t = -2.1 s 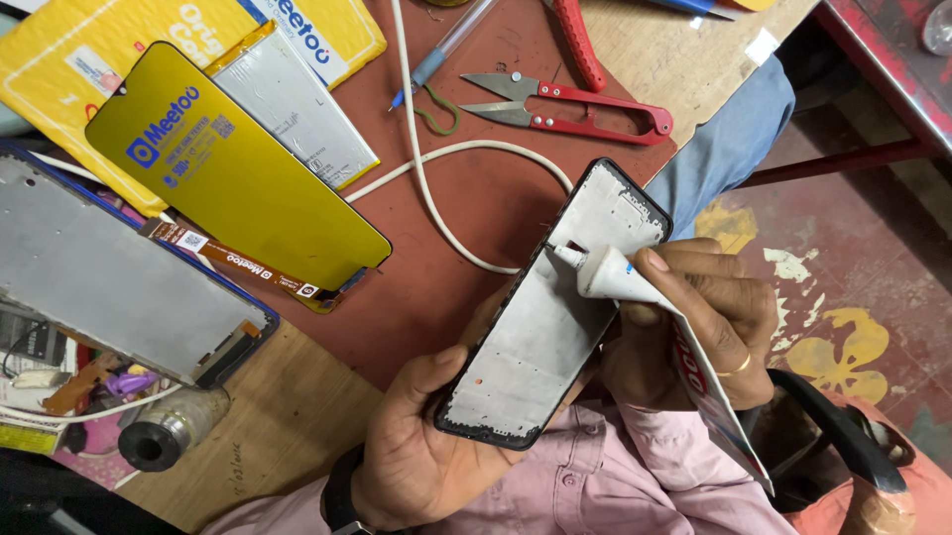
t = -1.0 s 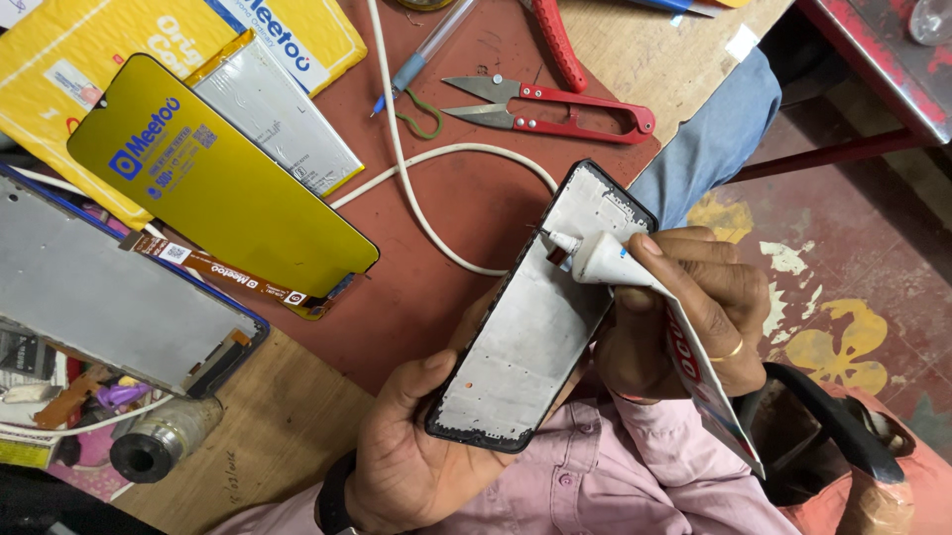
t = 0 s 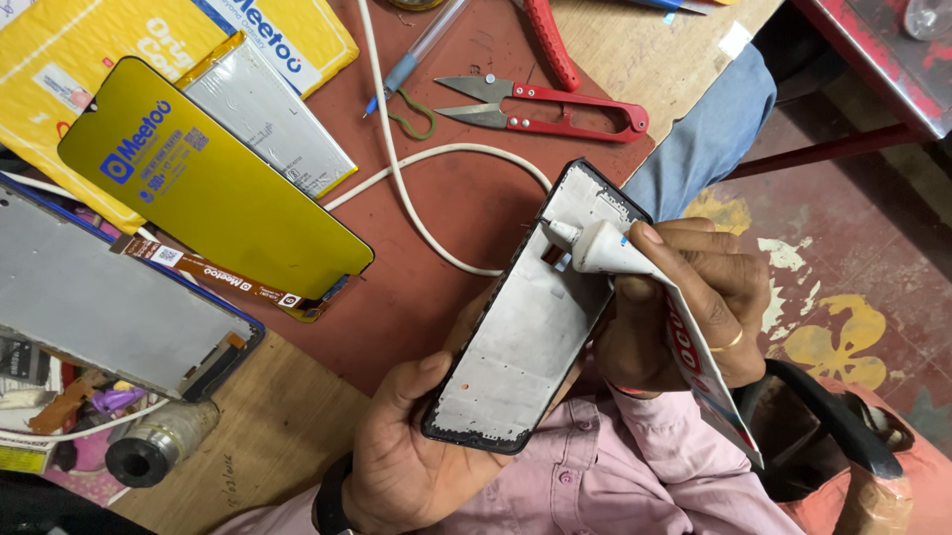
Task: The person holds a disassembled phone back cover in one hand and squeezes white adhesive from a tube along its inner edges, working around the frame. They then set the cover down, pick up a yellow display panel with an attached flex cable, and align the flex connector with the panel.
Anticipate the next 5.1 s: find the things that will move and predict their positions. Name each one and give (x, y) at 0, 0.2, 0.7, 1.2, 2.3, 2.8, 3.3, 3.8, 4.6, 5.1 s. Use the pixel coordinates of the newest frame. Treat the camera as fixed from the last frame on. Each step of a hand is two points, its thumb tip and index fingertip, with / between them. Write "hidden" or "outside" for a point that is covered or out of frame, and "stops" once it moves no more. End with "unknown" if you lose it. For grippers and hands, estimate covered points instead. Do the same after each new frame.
black-rimmed phone frame with silver plate: (537, 308) (555, 255) (562, 235) (501, 234) (507, 257) (515, 313) (540, 338) (625, 443) (609, 393) (604, 405)
white and red adhesive tube: (669, 311) (698, 248) (708, 222) (643, 214) (645, 233) (649, 291) (674, 318) (779, 432) (748, 373) (743, 386)
left hand: (438, 343)/(535, 270) (449, 302)/(545, 237) (454, 268)/(547, 204) (394, 279)/(492, 212) (420, 276)/(503, 206) (421, 365)/(494, 291) (463, 386)/(531, 313) (542, 494)/(607, 402) (533, 440)/(595, 360) (526, 450)/(587, 371)
right hand: (630, 254)/(659, 219) (649, 204)/(682, 171) (656, 173)/(693, 133) (604, 170)/(636, 135) (610, 166)/(633, 138) (597, 260)/(618, 236) (645, 283)/(670, 264) (730, 375)/(763, 361) (710, 326)/(742, 312) (703, 337)/(728, 320)

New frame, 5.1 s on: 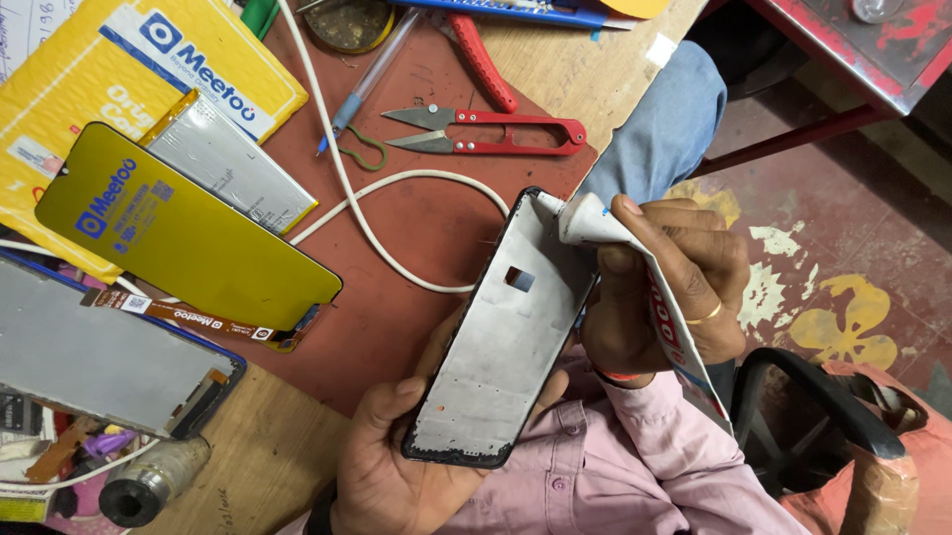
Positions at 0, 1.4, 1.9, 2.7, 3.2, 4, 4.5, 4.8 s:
black-rimmed phone frame with silver plate: (503, 330) (611, 250) (365, 205) (222, 105) (267, 93) (275, 57) (300, 99) (312, 130)
white and red adhesive tube: (652, 285) (856, 191) (681, 148) (488, 47) (484, 37) (422, 17) (444, 87) (454, 126)
left hand: (403, 382)/(487, 296) (523, 332)/(592, 225) (227, 247)/(338, 149) (81, 139)/(216, 12) (116, 122)/outside (153, 97)/outside (192, 146)/(255, 8) (216, 186)/(173, 71)
right hand: (606, 234)/(628, 205) (816, 177)/(803, 141) (640, 133)/(591, 100) (427, 34)/outside (384, 13)/outside outside (327, 61)/outside (354, 98)/(352, 23)

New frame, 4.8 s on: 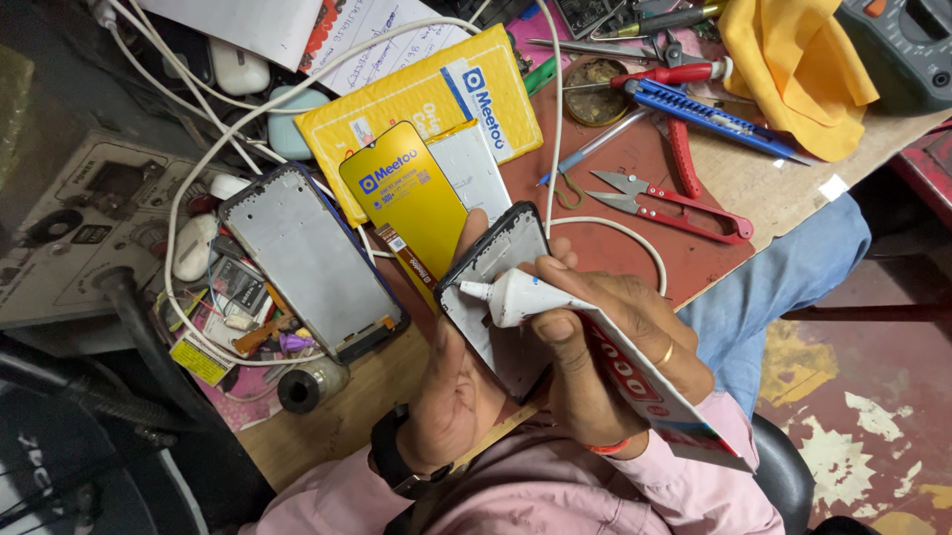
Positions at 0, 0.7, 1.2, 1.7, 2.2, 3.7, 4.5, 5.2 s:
black-rimmed phone frame with silver plate: (500, 300) (506, 361) (513, 378) (513, 379) (530, 393) (533, 414) (532, 412) (538, 405)
white and red adhesive tube: (604, 349) (613, 422) (630, 443) (633, 441) (661, 454) (674, 468) (681, 450) (695, 438)
left hand: (442, 330)/(425, 231) (437, 388)/(486, 279) (450, 406)/(487, 298) (451, 410)/(485, 301) (476, 429)/(505, 316) (476, 453)/(499, 333) (472, 454)/(499, 331) (478, 449)/(502, 323)
right hand: (546, 310)/(558, 265) (550, 374)/(563, 329) (564, 393)/(577, 345) (570, 393)/(582, 345) (602, 407)/(617, 359) (616, 418)/(630, 378) (627, 402)/(631, 364) (638, 388)/(647, 345)

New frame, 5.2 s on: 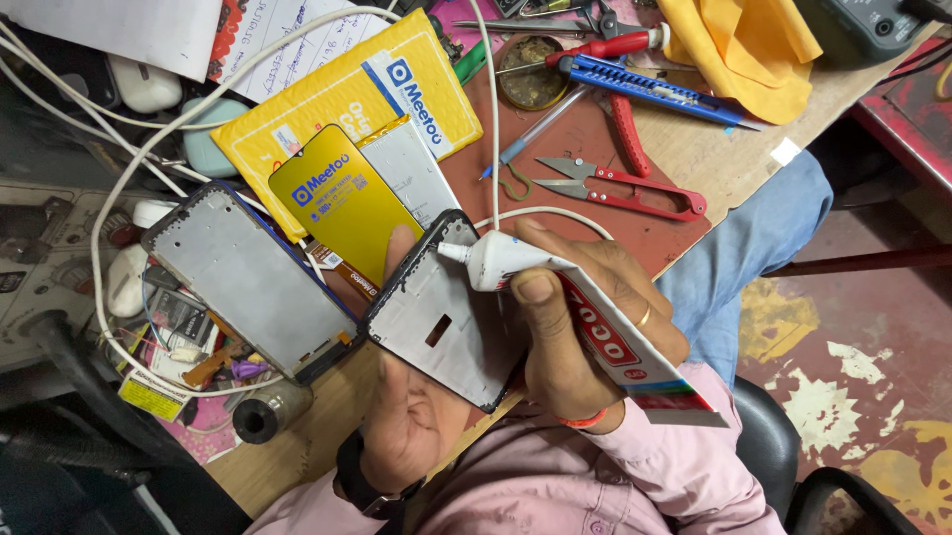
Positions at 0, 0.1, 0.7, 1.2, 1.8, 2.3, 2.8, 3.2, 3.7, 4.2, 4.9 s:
black-rimmed phone frame with silver plate: (448, 311) (448, 308) (456, 303) (454, 305) (449, 307) (443, 313) (446, 328) (443, 339) (484, 386) (615, 387) (626, 459)
white and red adhesive tube: (586, 309) (586, 306) (599, 297) (602, 293) (605, 288) (600, 291) (609, 308) (609, 321) (698, 317) (804, 256) (765, 289)
left hand: (378, 351)/(412, 240) (379, 347)/(410, 236) (387, 345)/(415, 232) (384, 351)/(414, 232) (375, 355)/(407, 234) (372, 359)/(401, 241) (374, 384)/(401, 254) (374, 406)/(389, 269) (421, 439)/(428, 279) (392, 354)/(567, 331) (526, 444)/(666, 416)
right hand: (525, 266)/(536, 228) (526, 260)/(536, 226) (538, 249)/(549, 216) (541, 250)/(550, 216) (540, 240)/(549, 211) (542, 240)/(547, 207) (550, 257)/(551, 222) (549, 273)/(546, 251) (687, 310)/(649, 270) (794, 274)/(742, 231) (774, 302)/(699, 277)

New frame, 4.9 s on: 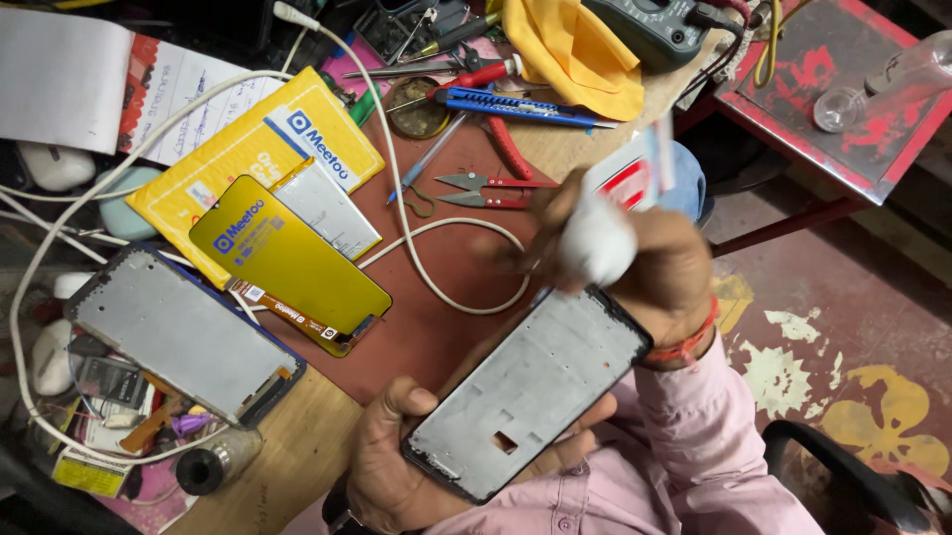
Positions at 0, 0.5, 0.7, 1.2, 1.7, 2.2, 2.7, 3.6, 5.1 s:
black-rimmed phone frame with silver plate: (527, 392) (520, 340) (523, 339) (521, 337) (511, 333) (508, 331) (509, 330) (507, 339) (523, 357)
white and red adhesive tube: (617, 208) (672, 413) (579, 463) (546, 456) (540, 445) (519, 448) (518, 451) (519, 459) (540, 475)
left hand: (422, 391)/(565, 351) (450, 355)/(519, 288) (459, 355)/(525, 295) (457, 352)/(525, 305) (448, 352)/(505, 307) (444, 350)/(510, 297) (447, 349)/(521, 317) (447, 360)/(513, 315) (459, 377)/(528, 343)
right hand: (626, 216)/(564, 211) (646, 400)/(635, 350) (548, 455)/(536, 400) (506, 445)/(499, 391) (509, 446)/(484, 380) (489, 447)/(467, 382) (494, 459)/(465, 396) (505, 462)/(481, 404) (517, 475)/(504, 422)

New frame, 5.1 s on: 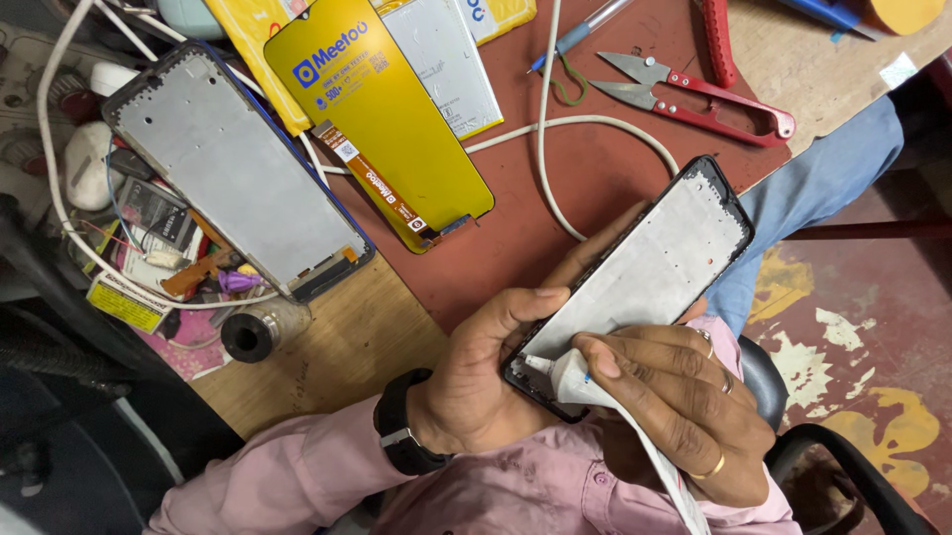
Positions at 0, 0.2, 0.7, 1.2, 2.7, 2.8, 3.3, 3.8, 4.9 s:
black-rimmed phone frame with silver plate: (629, 288) (629, 290) (629, 296) (628, 302) (619, 323) (619, 323) (616, 324) (615, 329) (613, 340)
white and red adhesive tube: (631, 424) (631, 425) (636, 427) (634, 431) (642, 442) (642, 442) (644, 439) (649, 438) (646, 448)
left hand: (550, 291)/(633, 273) (546, 298)/(627, 275) (548, 298)/(624, 294) (547, 306)/(622, 261) (538, 323)/(623, 263) (537, 324)/(625, 257) (532, 322)/(624, 255) (532, 329)/(623, 262) (532, 343)/(619, 271)
right hand: (593, 413)/(606, 356) (596, 416)/(604, 356) (598, 419)/(609, 358) (597, 416)/(611, 361) (603, 428)/(615, 365) (601, 428)/(616, 364) (603, 421)/(619, 362) (611, 408)/(632, 362) (614, 425)/(627, 374)

